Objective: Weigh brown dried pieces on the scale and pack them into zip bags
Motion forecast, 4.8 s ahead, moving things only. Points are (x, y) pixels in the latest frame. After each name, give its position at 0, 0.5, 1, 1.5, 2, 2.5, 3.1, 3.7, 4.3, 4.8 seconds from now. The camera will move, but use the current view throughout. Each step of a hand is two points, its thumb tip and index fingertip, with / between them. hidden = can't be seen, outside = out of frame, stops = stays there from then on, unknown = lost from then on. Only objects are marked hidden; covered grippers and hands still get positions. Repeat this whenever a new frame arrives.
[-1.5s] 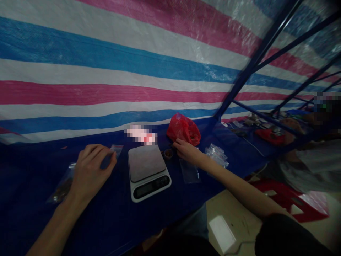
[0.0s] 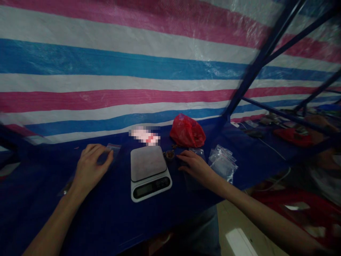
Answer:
small clear zip bag with red seal line: (113, 150) (106, 149) (122, 152) (125, 152) (123, 152) (126, 152) (123, 148) (118, 143) stops
left hand: (113, 152)/(111, 155) (106, 151)/(104, 153) (121, 156)/(120, 159) (124, 156)/(123, 160) (123, 154)/(121, 159) (124, 154)/(124, 158) (123, 150)/(122, 154) (118, 145)/(117, 148) (116, 145)/(116, 149) (116, 145)/(114, 149)
right hand: (180, 168)/(174, 159) (175, 158)/(173, 159) (172, 149)/(167, 152) (170, 150)/(166, 152) (168, 153)/(166, 154) (175, 150)/(172, 142) (175, 149)/(173, 152) (168, 153)/(166, 155) (176, 147)/(173, 144) (174, 146)/(172, 148)

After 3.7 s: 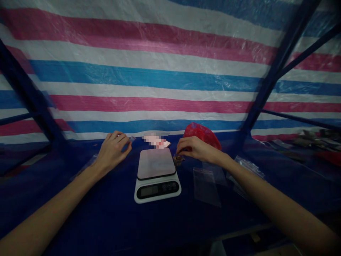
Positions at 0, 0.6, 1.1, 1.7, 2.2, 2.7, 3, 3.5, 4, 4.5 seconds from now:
small clear plastic cup: (178, 160) (178, 160) (178, 160) (178, 160) (178, 160) (178, 160) (178, 160) (177, 158) (182, 149) (183, 147)
right hand: (178, 155)/(176, 157) (187, 153)/(183, 150) (185, 152)/(183, 155) (188, 150)/(184, 150) (182, 151)/(180, 151) (186, 149)/(179, 147) (184, 150)/(181, 152) (180, 151)/(179, 151) (180, 156)/(174, 141) (183, 154)/(181, 154)

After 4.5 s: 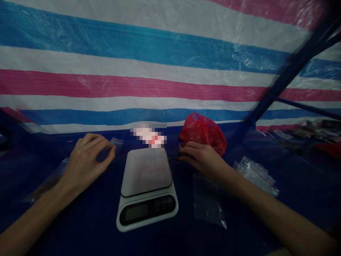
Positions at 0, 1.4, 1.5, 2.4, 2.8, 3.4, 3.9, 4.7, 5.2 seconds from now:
right hand: (181, 156)/(179, 156) (186, 144)/(181, 145) (190, 141)/(182, 143) (173, 172)/(164, 164) (173, 169)/(169, 166) (177, 165)/(173, 167) (177, 166)/(175, 168) (184, 147)/(182, 147) (185, 142)/(183, 142)

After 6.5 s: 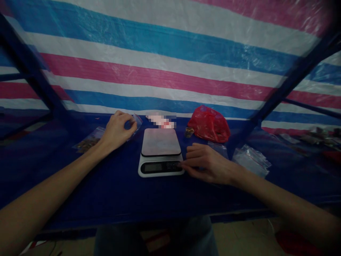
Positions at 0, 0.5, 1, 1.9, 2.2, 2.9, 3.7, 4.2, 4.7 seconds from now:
small clear zip bag with red seal line: (137, 122) (136, 121) (135, 119) (135, 120) (141, 123) (140, 118) (159, 134) (161, 137) (159, 140)
small clear plastic cup: (189, 132) (189, 132) (189, 132) (164, 138) (163, 141) stops
left hand: (135, 124)/(134, 127) (135, 124)/(134, 128) (135, 123)/(133, 126) (134, 122)/(133, 126) (139, 125)/(137, 129) (138, 120)/(141, 122) (157, 134)/(156, 133) (157, 137)/(162, 131) (157, 139)/(166, 128)
right hand: (183, 167)/(188, 173) (180, 167)/(189, 174) (187, 140)/(182, 122) (172, 138)/(168, 119) (190, 160)/(182, 164) (181, 122)/(177, 112) (169, 134)/(161, 130) (169, 138)/(164, 139) (158, 158)/(148, 147)

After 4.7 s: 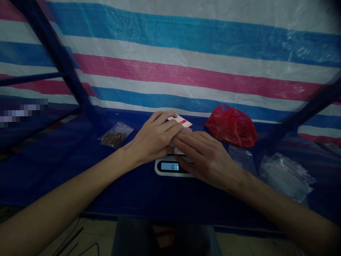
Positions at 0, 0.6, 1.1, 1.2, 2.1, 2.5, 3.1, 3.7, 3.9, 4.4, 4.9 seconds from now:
small clear zip bag with red seal line: (178, 139) (170, 137) (168, 138) (168, 134) (171, 136) (169, 129) (165, 132) (190, 136) (190, 139) (193, 141) (198, 151)
small clear plastic cup: (183, 141) (183, 141) (185, 139) (186, 136) (179, 134) (199, 120) hidden hidden hidden hidden hidden
left hand: (176, 137)/(186, 127) (171, 137)/(179, 127) (171, 137)/(175, 131) (171, 135)/(173, 131) (174, 140)/(177, 133) (179, 129)/(179, 128) (177, 118)/(168, 120) (194, 125)/(192, 125) (191, 123)/(191, 125) (193, 123)/(191, 128) (202, 134)/(197, 138)
right hand: (177, 158)/(169, 145) (185, 148)/(177, 136) (181, 141)/(183, 132) (182, 140)/(183, 130) (178, 140)/(177, 129) (198, 122)/(198, 112) (197, 131)/(201, 128) (199, 126)/(194, 131) (197, 127)/(191, 129) (200, 126)/(196, 133) (197, 133)/(196, 137)

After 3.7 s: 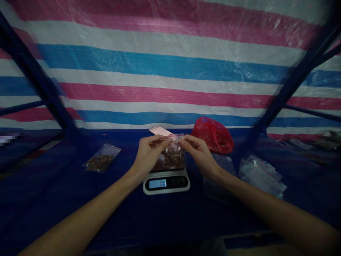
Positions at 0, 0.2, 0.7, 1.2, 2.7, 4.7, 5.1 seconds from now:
small clear zip bag with red seal line: (173, 151) (173, 154) (175, 156) (180, 165) (105, 159) (110, 162) hidden
stack of empty clear zip bags: (261, 176) (261, 176) (261, 176) (261, 176) (264, 186) (246, 175) (246, 175)
left hand: (174, 141)/(174, 140) (172, 140)/(173, 140) (173, 140)/(173, 144) (181, 148)/(179, 152) (108, 147)/(108, 147) (140, 129)/(140, 122) (141, 139)/(137, 141)
right hand: (179, 142)/(176, 146) (178, 142)/(174, 144) (180, 141)/(178, 148) (177, 149)/(177, 152) (237, 156)/(229, 154) (244, 149)/(233, 149) (216, 142)/(211, 145)

